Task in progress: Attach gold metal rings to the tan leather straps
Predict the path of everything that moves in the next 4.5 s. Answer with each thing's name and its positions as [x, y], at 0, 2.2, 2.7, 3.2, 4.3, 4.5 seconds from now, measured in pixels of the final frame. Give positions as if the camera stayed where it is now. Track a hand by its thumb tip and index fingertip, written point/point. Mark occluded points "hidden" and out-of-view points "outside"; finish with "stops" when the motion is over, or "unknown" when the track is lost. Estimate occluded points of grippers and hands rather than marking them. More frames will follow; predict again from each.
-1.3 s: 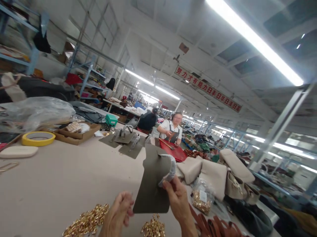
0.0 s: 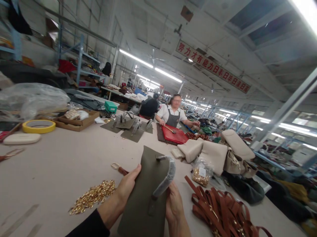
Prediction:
olive leather panel with wrapped handle: [148, 192] [146, 193] [147, 192] [147, 192] [146, 188] [153, 151]
left hand: [145, 167]/[154, 170] [139, 163]/[150, 170] [140, 162]/[152, 167] unknown
right hand: [168, 178]/[164, 178] [168, 178]/[163, 177] [168, 178]/[165, 176] [167, 178]/[165, 177] [166, 178]/[164, 172] [165, 142]/[166, 140]

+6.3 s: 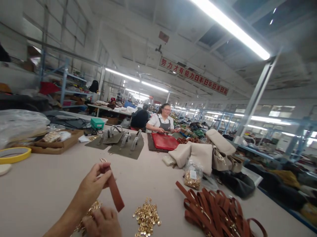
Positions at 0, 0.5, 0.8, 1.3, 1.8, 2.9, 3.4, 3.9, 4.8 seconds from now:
short tan leather strap with gold ring: [113, 186] [135, 162] stops
tan leather strap with gold ring: hidden [100, 203] [103, 207] [103, 210] [110, 208] [118, 205] hidden hidden hidden
left hand: [115, 172]/[111, 166] [112, 186]/[111, 180] [117, 188]/[118, 186] [117, 195]/[121, 187] [123, 204]/[130, 200] [122, 208]/[123, 210] unknown

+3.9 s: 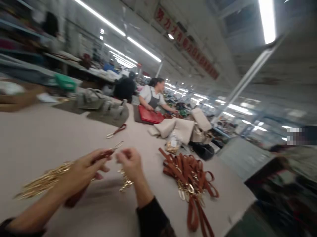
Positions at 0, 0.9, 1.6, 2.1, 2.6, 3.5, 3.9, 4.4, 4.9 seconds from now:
tan leather strap with gold ring: hidden hidden [99, 168] [103, 169] [105, 168] [104, 167] [108, 166] [121, 172] [184, 176]

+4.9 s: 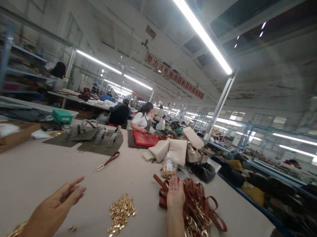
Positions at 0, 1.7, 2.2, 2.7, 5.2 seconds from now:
tan leather strap with gold ring: hidden hidden hidden [61, 212] [94, 210]
right hand: [184, 176]/[181, 177] outside unknown

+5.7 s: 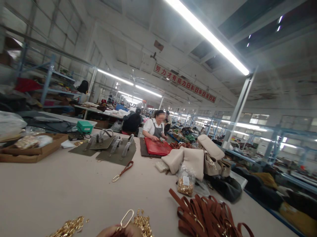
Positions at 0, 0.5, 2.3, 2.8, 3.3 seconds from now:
tan leather strap with gold ring: [119, 231] outside outside outside outside
right hand: [166, 218]/[163, 212] [123, 228]/[120, 230] outside outside outside

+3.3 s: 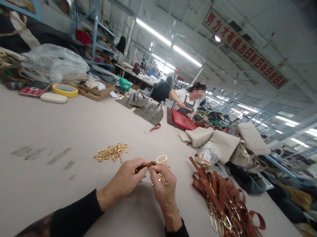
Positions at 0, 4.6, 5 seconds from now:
tan leather strap with gold ring: [144, 167] [156, 152] [149, 136]
right hand: [153, 170]/[150, 170] [163, 160]/[160, 149] [156, 136]/[151, 138]

